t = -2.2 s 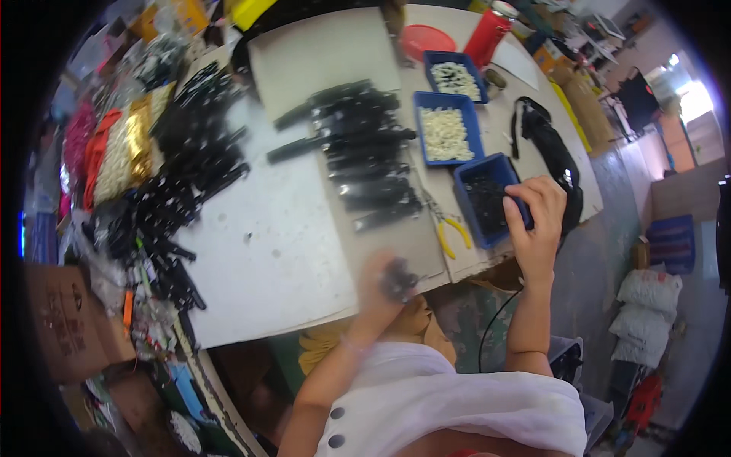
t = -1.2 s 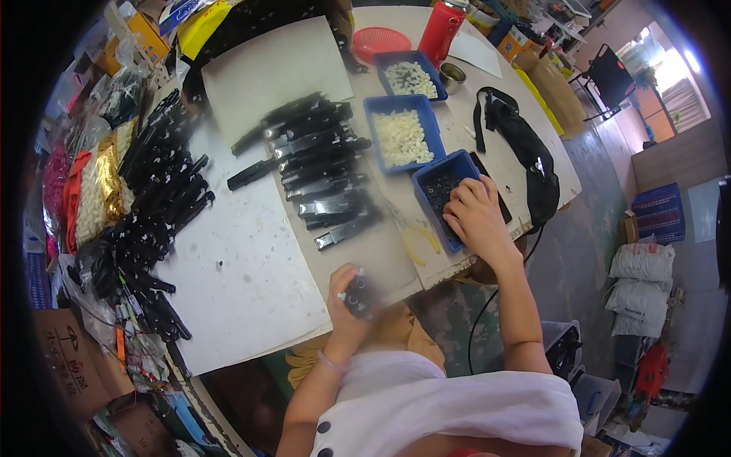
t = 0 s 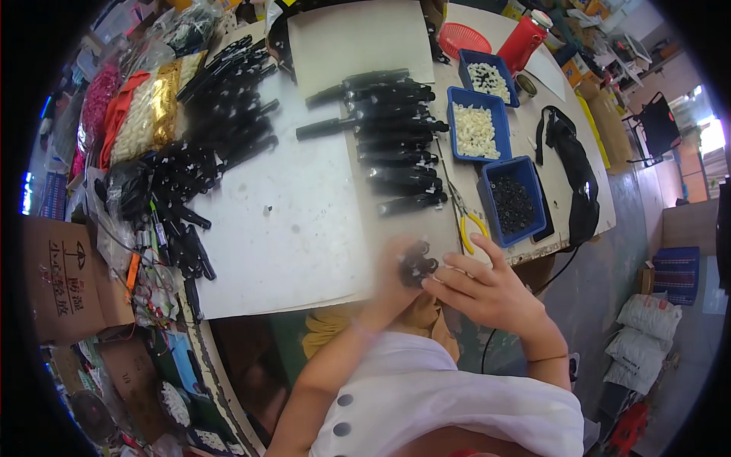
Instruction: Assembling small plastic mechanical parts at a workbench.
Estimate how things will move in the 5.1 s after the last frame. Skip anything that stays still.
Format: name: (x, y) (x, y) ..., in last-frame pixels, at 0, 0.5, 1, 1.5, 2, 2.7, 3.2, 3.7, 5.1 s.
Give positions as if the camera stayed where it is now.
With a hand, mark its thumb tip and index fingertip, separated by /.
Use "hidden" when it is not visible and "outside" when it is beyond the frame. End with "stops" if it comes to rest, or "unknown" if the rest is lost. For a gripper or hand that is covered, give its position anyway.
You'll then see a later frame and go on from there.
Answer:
right hand: (453, 294)/(438, 288) (448, 283)/(430, 283) (446, 280)/(433, 283) (498, 159)/(493, 148) (474, 137)/(483, 136) (442, 254)/(437, 245) (428, 257)/(431, 247) (446, 266)/(441, 254) (445, 268)/(447, 257)

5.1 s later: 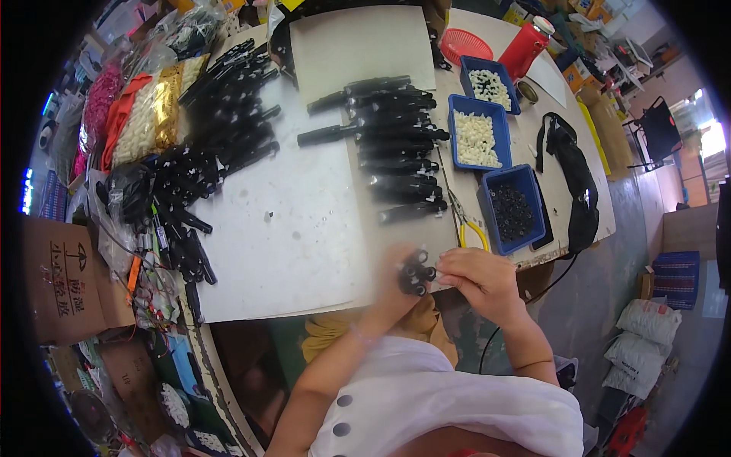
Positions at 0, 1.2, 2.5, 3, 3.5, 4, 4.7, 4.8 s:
right hand: (443, 277)/(446, 266) (476, 148)/(481, 146) (424, 280)/(418, 270) (423, 295)/(420, 283) (465, 144)/(471, 144) (467, 232)/(462, 227) (422, 300)/(429, 292) (424, 299)/(428, 291)

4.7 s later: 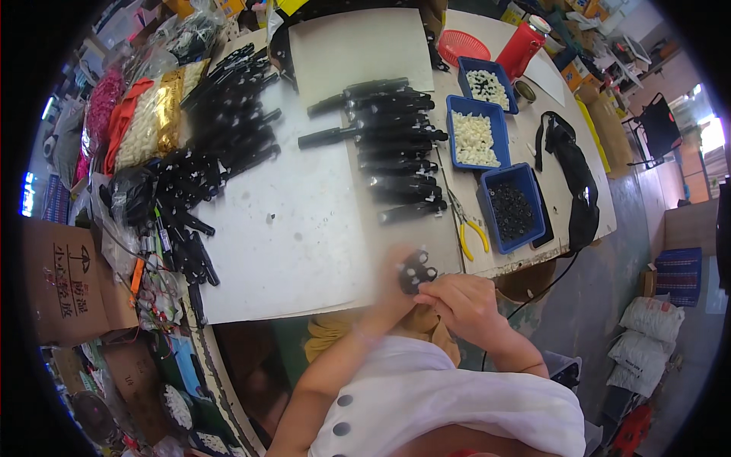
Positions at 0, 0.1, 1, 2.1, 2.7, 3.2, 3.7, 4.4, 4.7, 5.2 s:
bundle of black plastic tubes: (415, 272) (415, 271) (427, 271) (437, 243) (406, 255) stops
black plastic tube: (329, 104) (329, 104) (329, 104) (329, 104) (329, 104) (325, 105) (327, 85) (329, 59) (380, 79) hidden
left hand: (429, 280)/(415, 250) (426, 278)/(416, 247) (434, 277)/(422, 243) (421, 249)/(427, 204) (353, 167)/(348, 130) (307, 128)/(310, 111) (324, 111)/(330, 89) (309, 72)/(317, 58) (362, 88)/(366, 80) (334, 94)/(324, 82)
right hand: (422, 299)/(429, 291) (424, 298)/(428, 289) (437, 299)/(444, 292) (450, 278)/(449, 268) (403, 257)/(409, 234) (399, 260)/(405, 235) (397, 262)/(403, 240) unknown

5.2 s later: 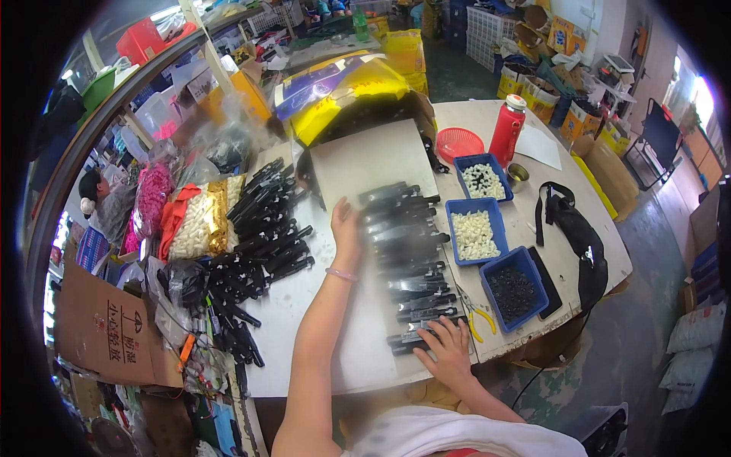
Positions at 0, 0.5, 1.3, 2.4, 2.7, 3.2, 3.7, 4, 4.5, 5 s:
bundle of black plastic tubes: hidden hidden (289, 257) (298, 256) (304, 286) (352, 333) (353, 345) (356, 347) (371, 366) (434, 365)
black plastic tube: hidden hidden hidden hidden hidden hidden (372, 320) (305, 280) (287, 292) (287, 292)
left hand: (356, 207)/(347, 196) (366, 204)/(359, 191) (275, 238)/(271, 225) (304, 270)/(297, 240) (329, 301)/(314, 275) (374, 336)/(357, 312) (373, 344)/(356, 327) (371, 346)/(350, 331) (398, 367)/(379, 348) (445, 369)/(437, 341)

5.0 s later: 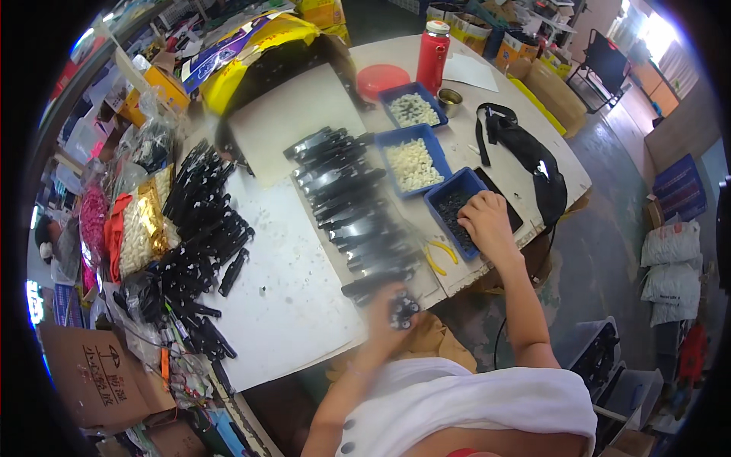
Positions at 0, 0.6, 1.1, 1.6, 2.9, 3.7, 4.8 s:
right hand: (462, 222)/(463, 215) (462, 221)/(464, 218) (417, 293)/(409, 286) (424, 295)/(409, 286) (427, 295)/(414, 288) (460, 224)/(460, 216) (434, 305)/(426, 296)

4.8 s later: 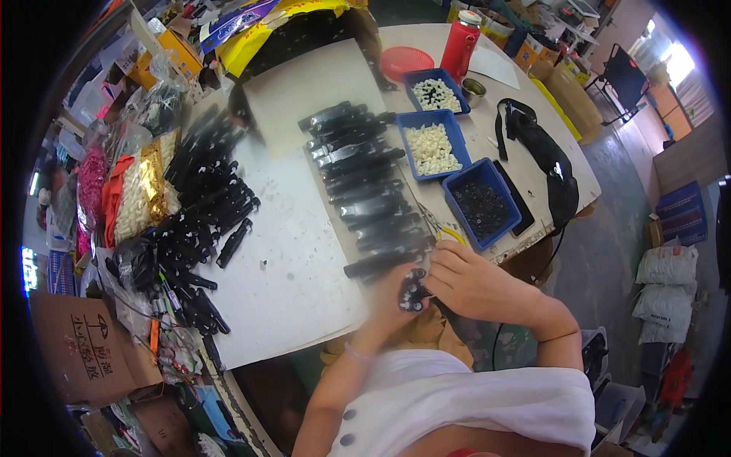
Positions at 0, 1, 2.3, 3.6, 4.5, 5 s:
right hand: (445, 292)/(439, 283) (448, 295)/(440, 282) (488, 230)/(481, 222) (433, 291)/(425, 284) (434, 296)/(427, 289) (441, 297)/(429, 289)

